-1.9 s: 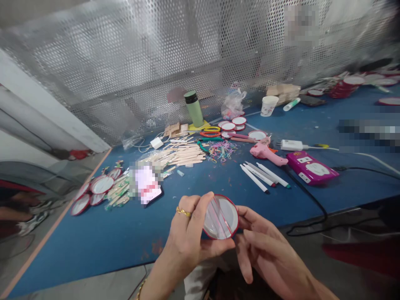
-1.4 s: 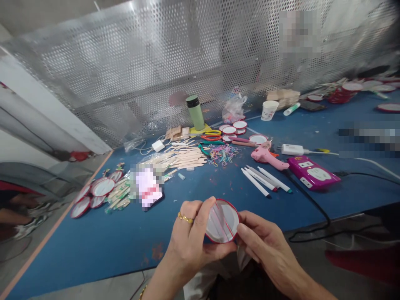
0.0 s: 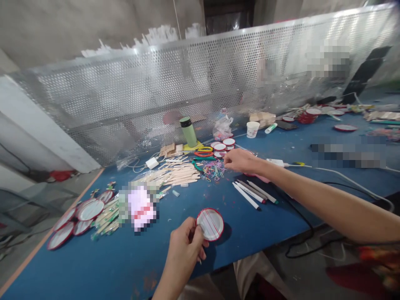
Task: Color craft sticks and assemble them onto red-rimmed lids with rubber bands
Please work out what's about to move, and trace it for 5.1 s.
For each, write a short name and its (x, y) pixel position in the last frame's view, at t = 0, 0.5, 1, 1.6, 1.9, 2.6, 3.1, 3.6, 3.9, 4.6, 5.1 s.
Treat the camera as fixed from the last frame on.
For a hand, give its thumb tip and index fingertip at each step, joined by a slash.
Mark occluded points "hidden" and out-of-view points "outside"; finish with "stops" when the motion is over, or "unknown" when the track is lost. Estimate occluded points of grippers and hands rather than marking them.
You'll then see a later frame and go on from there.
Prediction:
thin pale rubber band: hidden hidden hidden hidden hidden hidden (208, 167) (210, 165) (212, 166) (221, 221) (236, 280)
left hand: (205, 225)/(202, 237) (204, 226)/(202, 237) (206, 224)/(203, 235) (205, 225)/(203, 236) (205, 224)/(203, 235) (206, 225)/(206, 233) (192, 195)/(196, 194) (208, 175)/(210, 178) (208, 173)/(209, 177) (217, 221)/(218, 226) (216, 256)/(225, 261)
right hand: (229, 165)/(228, 168) (226, 174)/(225, 176) (227, 166)/(226, 168) (220, 162)/(219, 161) (221, 171)/(219, 172) (222, 176)/(222, 180) (213, 166)/(211, 169) (215, 160)/(214, 159) (219, 164)/(217, 166) (226, 224)/(227, 229) (239, 286)/(237, 298)

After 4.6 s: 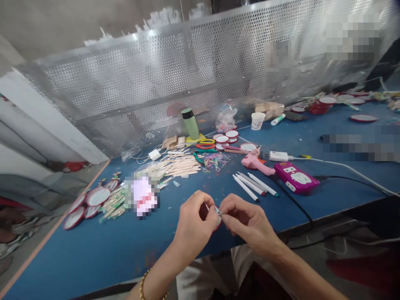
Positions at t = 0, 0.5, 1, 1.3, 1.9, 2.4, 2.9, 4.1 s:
red-rimmed round lid: (209, 218) (209, 218) (209, 218) (211, 218) (225, 234) (228, 233) (227, 235) (212, 221)
thin pale rubber band: (217, 210) (228, 264) (253, 276) (250, 249) (238, 232) (232, 233) (231, 235) (215, 222)
left hand: (213, 210)/(214, 215) (210, 241)/(218, 247) (217, 233)/(199, 203) (218, 232)/(203, 203) (226, 243)/(220, 212) (236, 243)/(224, 212) (233, 245)/(225, 213) (221, 229)/(206, 199)
right hand: (221, 213)/(223, 218) (229, 269)/(228, 280) outside/(237, 271) (243, 267)/(235, 240) (231, 257)/(223, 217) (230, 261)/(217, 220) (228, 261)/(217, 219) (228, 233)/(228, 239)

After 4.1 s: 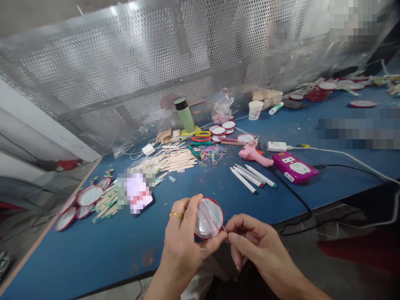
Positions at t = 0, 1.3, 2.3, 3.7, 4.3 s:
red-rimmed round lid: (208, 218) (220, 228) (216, 222) stops
left hand: (219, 225)/(202, 196) (235, 268)/(207, 199) (205, 204)/(210, 202) (204, 215)/(202, 225) (203, 215)/(202, 227)
right hand: (225, 230)/(225, 235) (228, 216)/(222, 216) (225, 210)/(219, 210) (217, 195)/(214, 201) (219, 201)/(216, 209)

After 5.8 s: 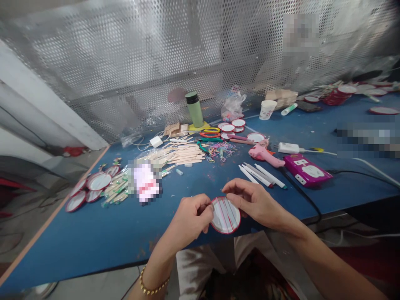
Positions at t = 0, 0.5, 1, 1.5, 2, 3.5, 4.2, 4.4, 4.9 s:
red-rimmed round lid: (225, 215) (223, 207) (223, 208) (225, 212) (224, 213) (216, 191) stops
left hand: (211, 207)/(211, 218) (209, 196)/(214, 190) (214, 195)/(218, 193) (214, 200)/(218, 199) (213, 200)/(216, 199) (204, 199)/(209, 205) (207, 201)/(209, 205) stops
right hand: (225, 195)/(224, 196) (227, 193)/(224, 197) (228, 193)/(225, 198) (228, 195)/(225, 199) (229, 196)/(225, 200) (226, 190)/(220, 194) (227, 195)/(222, 203) stops

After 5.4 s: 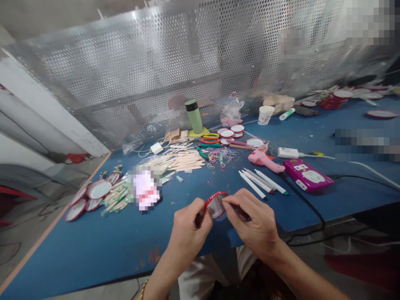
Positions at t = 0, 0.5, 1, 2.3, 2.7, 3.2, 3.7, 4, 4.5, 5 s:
red-rimmed round lid: (216, 205) (212, 201) (211, 201) (214, 211) (216, 202) (213, 204) (212, 204) (212, 202) (207, 185) (206, 181)
left hand: (206, 209)/(204, 222) (206, 205)/(200, 217) (205, 204)/(201, 215) (208, 209)/(202, 215) (211, 197)/(209, 198) (209, 190)/(207, 197) (208, 190)/(206, 198) (207, 189)/(204, 194) (164, 160)/(166, 157) (178, 166)/(179, 169)
right hand: (228, 202)/(221, 207) (233, 200)/(227, 204) (223, 207)/(220, 214) (222, 194)/(216, 197) (221, 190)/(216, 194) (220, 192)/(215, 195) (220, 192)/(215, 197) (220, 192)/(217, 196) (214, 178)/(213, 179) (210, 194)/(213, 197)

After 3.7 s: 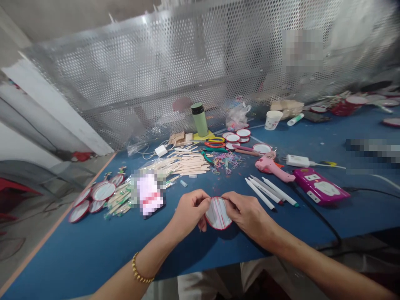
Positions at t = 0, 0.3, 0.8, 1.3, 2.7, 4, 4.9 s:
red-rimmed round lid: (218, 213) (217, 211) (211, 192) (211, 188) stops
left hand: (214, 199)/(212, 207) (213, 198)/(210, 202) (169, 165)/(171, 163) (183, 171)/(183, 174) (189, 171)/(188, 173) (226, 208)/(219, 207) (228, 210)/(221, 210)
right hand: (226, 201)/(221, 206) (226, 200)/(222, 205) (220, 185)/(219, 187) (215, 203)/(218, 206) unknown

